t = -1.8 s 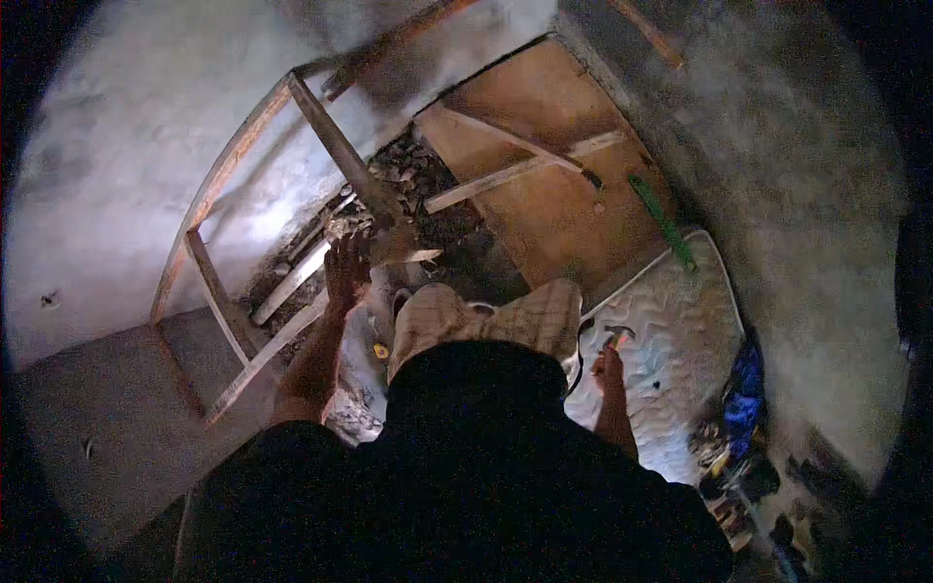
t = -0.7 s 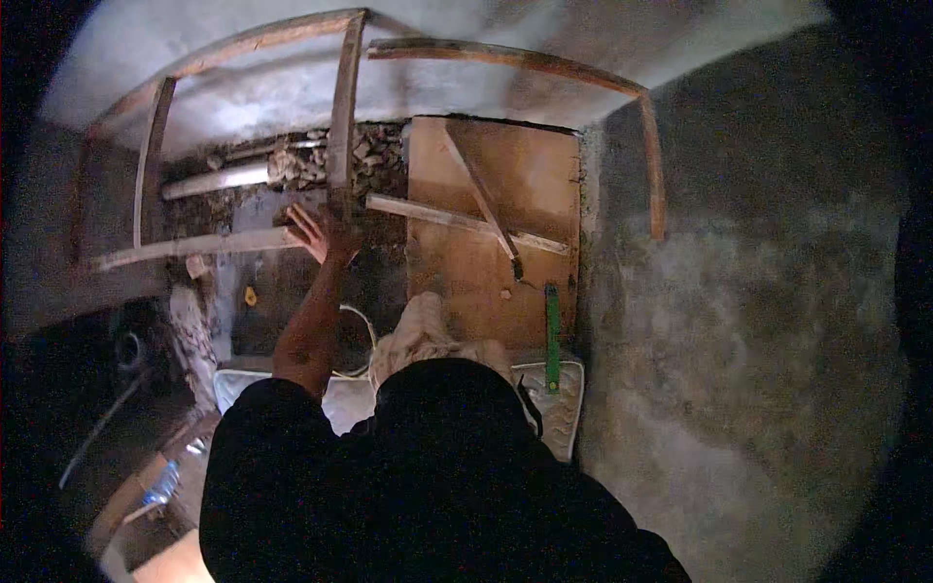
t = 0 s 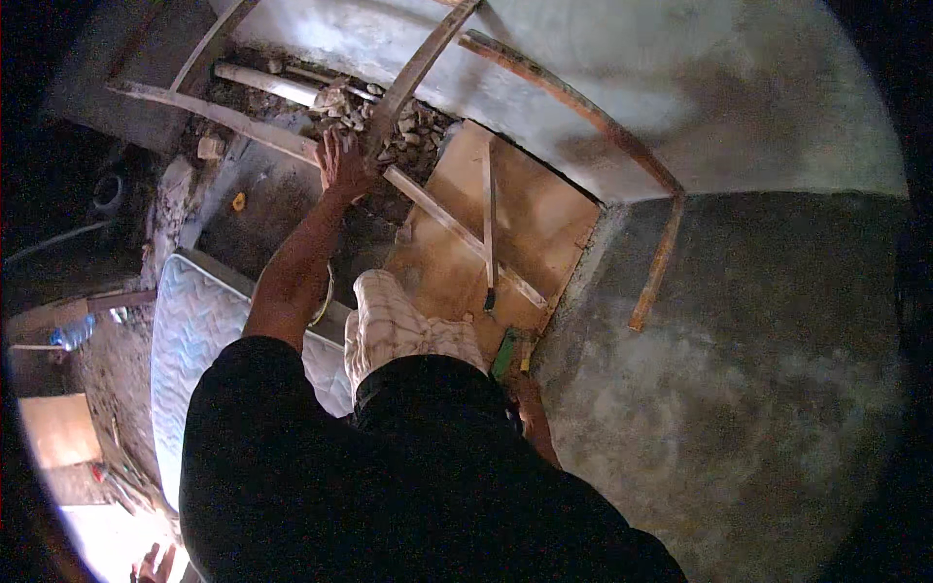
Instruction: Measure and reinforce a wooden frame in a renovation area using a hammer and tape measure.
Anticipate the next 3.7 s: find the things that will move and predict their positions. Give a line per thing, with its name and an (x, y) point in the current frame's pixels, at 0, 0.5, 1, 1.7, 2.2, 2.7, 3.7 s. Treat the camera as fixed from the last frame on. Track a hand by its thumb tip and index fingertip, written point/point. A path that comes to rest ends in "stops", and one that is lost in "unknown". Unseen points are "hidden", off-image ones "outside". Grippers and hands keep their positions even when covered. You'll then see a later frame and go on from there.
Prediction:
yellow and black claw hammer: (525, 359) (520, 412) (501, 351) (443, 271) (429, 275) stops
left hand: (374, 164)/(350, 138) (332, 162)/(314, 129) (346, 164)/(331, 133) (334, 138)/(334, 119) (362, 140)/(355, 135) (361, 114)/(355, 105) (364, 124)/(350, 115)
right hand: (516, 378)/(514, 373) (515, 417)/(507, 417) (489, 361)/(486, 366) (447, 286)/(441, 292) (450, 252)/(449, 255) (485, 248)/(486, 247) (504, 253)/(508, 247)

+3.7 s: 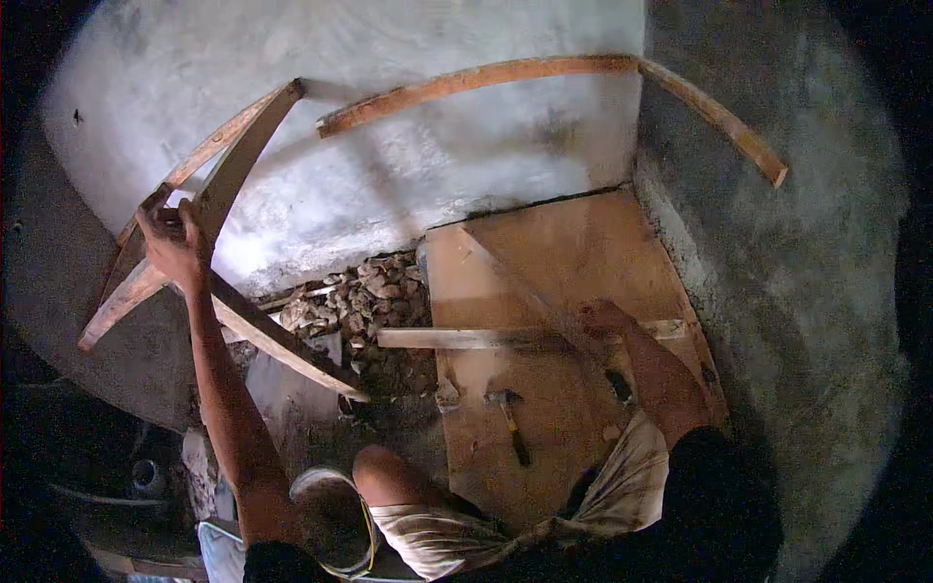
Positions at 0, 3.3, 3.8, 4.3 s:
long thick pale wooden beam: (532, 338) (532, 338) (525, 336) (492, 348)
short thin wooden batten: (532, 296) (519, 254) (479, 290) (479, 290)
right hand: (579, 320)/(578, 312) (599, 266)/(593, 247) (540, 339)/(538, 320) (539, 338)/(517, 310)

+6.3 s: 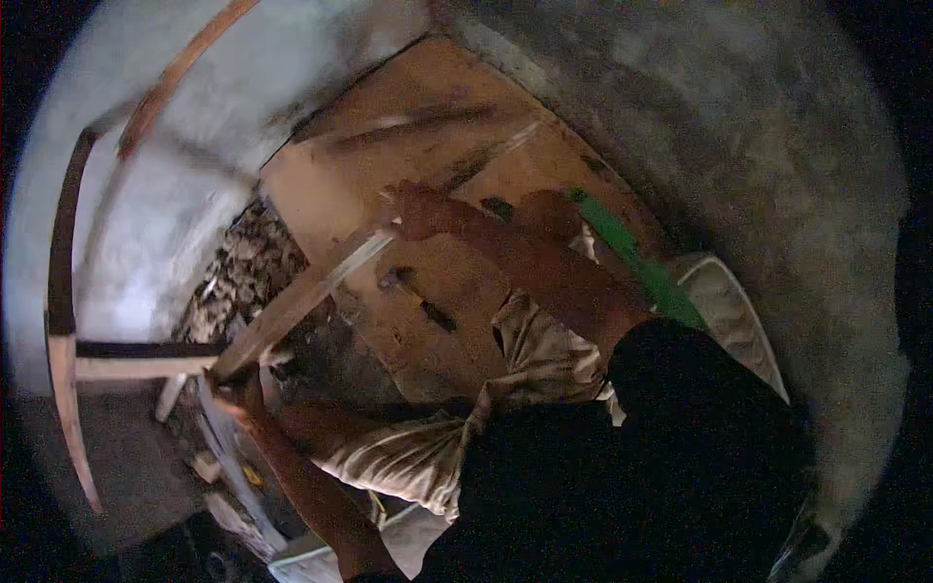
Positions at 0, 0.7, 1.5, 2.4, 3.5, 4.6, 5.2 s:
long thick pale wooden beam: (382, 233) (431, 207) (356, 147) (228, 118) (310, 55) (172, 213) (154, 235)
left hand: (248, 384)/(219, 383) (228, 349)/(212, 346) (195, 385)/(178, 384) (107, 339)/(105, 335) (102, 339)/(96, 332) (124, 302)/(117, 306) (125, 306)/(119, 306)
right hand: (388, 230)/(383, 187) (455, 179)/(441, 183) (374, 125)/(373, 122) outside (402, 24)/(405, 19) (508, 40)/(486, 54) (461, 151)/(460, 156)

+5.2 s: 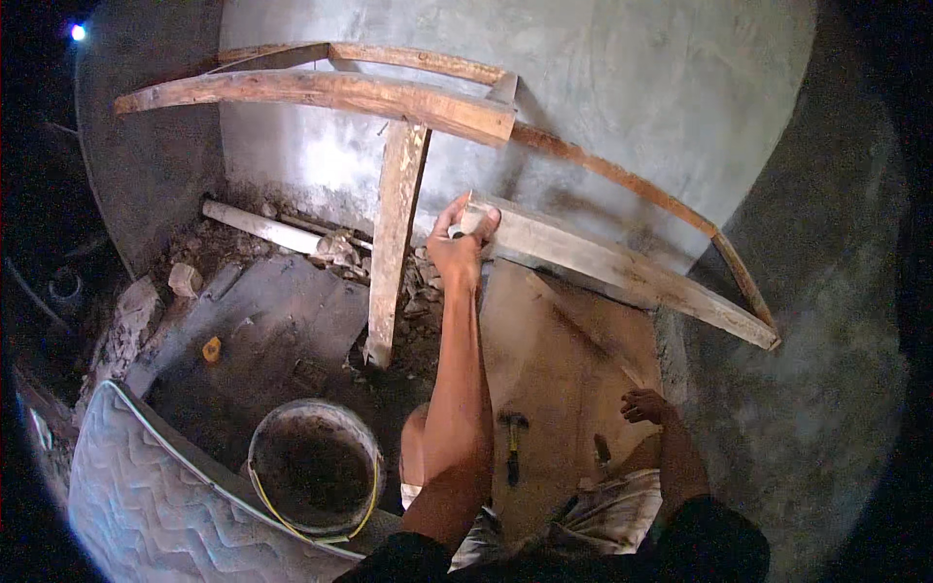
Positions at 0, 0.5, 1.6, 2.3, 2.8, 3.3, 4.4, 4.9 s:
long thick pale wooden beam: (630, 273) (631, 273) (626, 287) (626, 279) (617, 282) (648, 294) (612, 278) (618, 278)
left hand: (490, 215)/(469, 200) (454, 222)/(453, 208) (423, 217)/(412, 200) (438, 208)/(429, 195) (415, 219)/(407, 209) (447, 253)/(447, 220) (400, 222)/(407, 212) (439, 222)/(424, 209)
right hand: (634, 397)/(624, 399) (650, 348)/(648, 337) (690, 341)/(674, 332) (679, 335)/(682, 325) (642, 341)/(649, 333) (682, 267)/(679, 265) (665, 337)/(669, 333) (687, 338)/(681, 328)

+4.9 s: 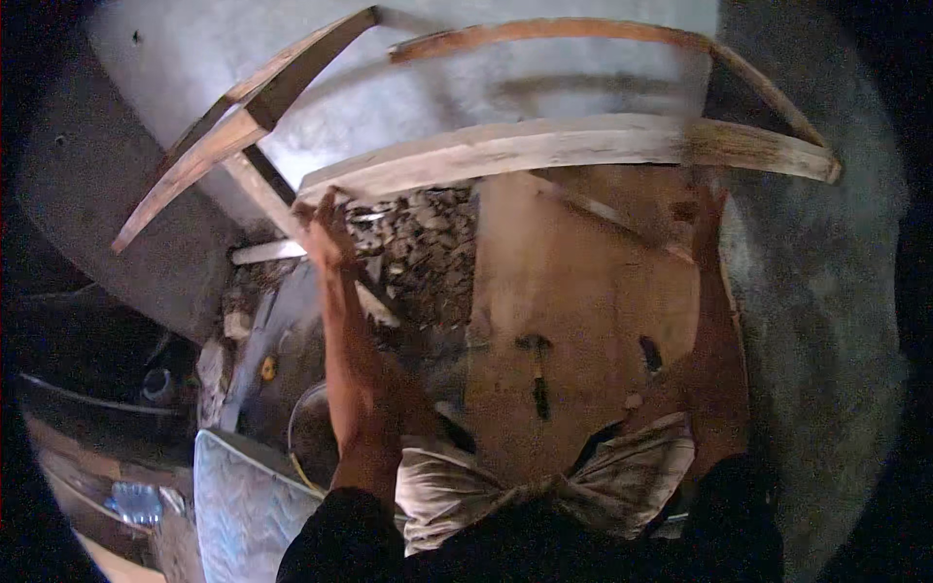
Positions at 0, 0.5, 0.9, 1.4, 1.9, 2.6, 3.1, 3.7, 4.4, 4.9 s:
long thick pale wooden beam: (571, 143) (558, 145) (555, 145) (569, 145) (563, 145) (588, 144) (562, 146) (544, 150) (568, 135) (557, 154)
left hand: (318, 198)/(309, 192) (319, 203)/(297, 194) (302, 210)/(292, 199) (324, 201)/(299, 192) (317, 203)/(300, 191) (330, 192)/(317, 180) (333, 195)/(314, 182) (327, 200)/(312, 192) (322, 203)/(310, 188) (312, 207)/(297, 196)
right hand: (707, 189)/(699, 176) (695, 180)/(709, 165) (693, 181)/(703, 171) (703, 179)/(715, 171) (700, 182)/(705, 167) (713, 214)/(705, 204) (691, 186)/(675, 182) (697, 187)/(679, 180) (700, 185)/(698, 180) (692, 195)/(688, 194)

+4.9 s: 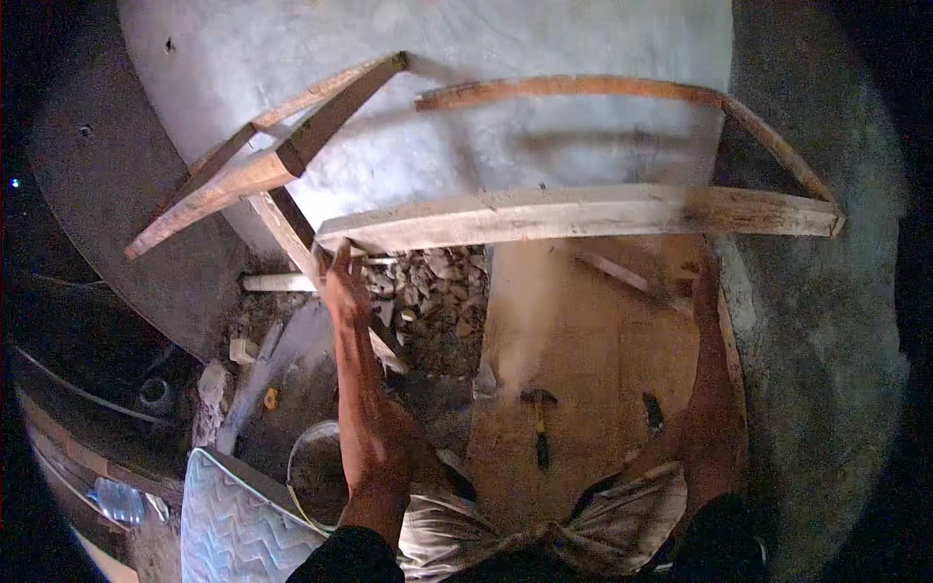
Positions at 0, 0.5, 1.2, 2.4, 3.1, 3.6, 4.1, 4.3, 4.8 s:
long thick pale wooden beam: (586, 211) (594, 201) (564, 193) (565, 207) (562, 192) (556, 205) (521, 192) (536, 196) (512, 202)
left hand: (346, 243)/(331, 229) (343, 235)/(330, 223) (337, 232)/(324, 217) (344, 240)/(334, 226) (338, 230)/(330, 221) (316, 236)/(318, 225) (367, 213)/(351, 206) (366, 226)/(353, 214) (363, 216)/(342, 203)
right hand: (711, 254)/(707, 252) (710, 248)/(697, 248) (705, 246)/(695, 251) (705, 253)/(697, 255) (701, 250)/(699, 251) (698, 250)/(692, 253) (695, 285)/(682, 291) (679, 295)/(673, 296) (687, 323)/(691, 323)

